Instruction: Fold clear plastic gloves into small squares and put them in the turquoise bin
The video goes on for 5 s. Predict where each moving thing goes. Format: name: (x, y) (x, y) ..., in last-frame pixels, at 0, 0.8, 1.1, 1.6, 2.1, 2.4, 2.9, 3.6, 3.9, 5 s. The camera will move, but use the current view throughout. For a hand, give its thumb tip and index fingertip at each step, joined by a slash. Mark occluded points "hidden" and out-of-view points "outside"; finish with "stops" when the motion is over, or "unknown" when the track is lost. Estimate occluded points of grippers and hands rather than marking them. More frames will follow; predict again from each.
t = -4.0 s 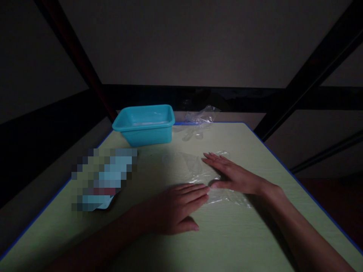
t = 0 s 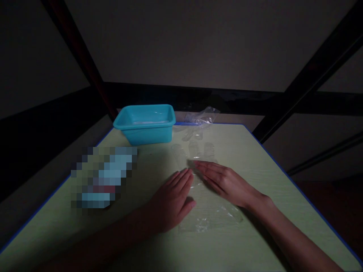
left hand: (193, 202)/(195, 179) (177, 179)/(184, 179) (174, 180)/(183, 181) (174, 181)/(182, 182) (174, 180)/(182, 180) (175, 180)/(183, 180) (175, 180)/(183, 179) (179, 190)/(190, 187) (186, 208)/(191, 185) (183, 193)/(188, 190)
right hand: (203, 178)/(192, 168) (208, 168)/(196, 170) (196, 178)/(182, 177) (195, 180)/(179, 176) (205, 174)/(193, 176) (213, 171)/(200, 175) (215, 201)/(208, 198) (216, 222)/(207, 221) (223, 208)/(218, 210) (233, 194)/(220, 186)

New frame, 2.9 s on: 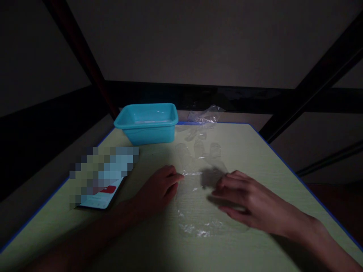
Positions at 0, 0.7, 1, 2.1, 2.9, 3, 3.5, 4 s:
clear plastic glove: (205, 191) (205, 191) (205, 187) (206, 194) (206, 178) (206, 173) (205, 168) (205, 164)
left hand: (176, 182)/(185, 181) (181, 193)/(192, 190) (188, 212)/(194, 188) (185, 196)/(190, 193) (185, 179)/(186, 187) (185, 176)/(184, 184) (187, 166)/(186, 176) (188, 164)/(186, 171)
right hand: (219, 207)/(212, 203) (220, 229)/(210, 228) (228, 214)/(223, 215) (239, 199)/(224, 189) (233, 181)/(227, 187) (232, 179)/(227, 184) (226, 171)/(228, 178) (226, 169)/(227, 172)

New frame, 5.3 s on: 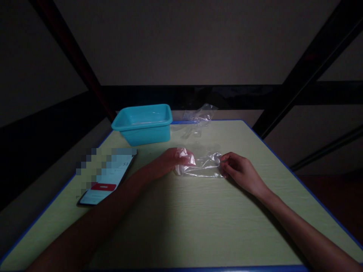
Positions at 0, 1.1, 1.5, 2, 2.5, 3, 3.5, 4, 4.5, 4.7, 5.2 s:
left hand: (192, 162)/(192, 158) (192, 171)/(190, 159) (189, 177)/(193, 159) (191, 178)/(196, 159) (192, 174)/(196, 158) (189, 170)/(189, 156) (183, 177)/(179, 155) (183, 178)/(181, 152) (183, 178)/(181, 152) (183, 179)/(181, 152) (175, 167)/(179, 151)
right hand: (221, 164)/(220, 163) (221, 165)/(220, 164) (221, 165)/(219, 164) (221, 165)/(220, 164) (220, 166)/(220, 163) (221, 167)/(220, 158) (222, 169)/(221, 161) (224, 171)/(219, 164) (201, 208)/(192, 176) stops

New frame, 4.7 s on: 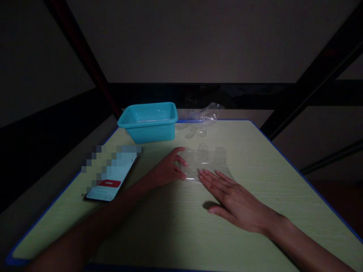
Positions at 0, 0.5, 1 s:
left hand: (187, 179)/(186, 151) (180, 166)/(183, 151) (205, 198)/(203, 169)
right hand: (207, 212)/(197, 178) (207, 210)/(198, 176) (209, 200)/(206, 169)

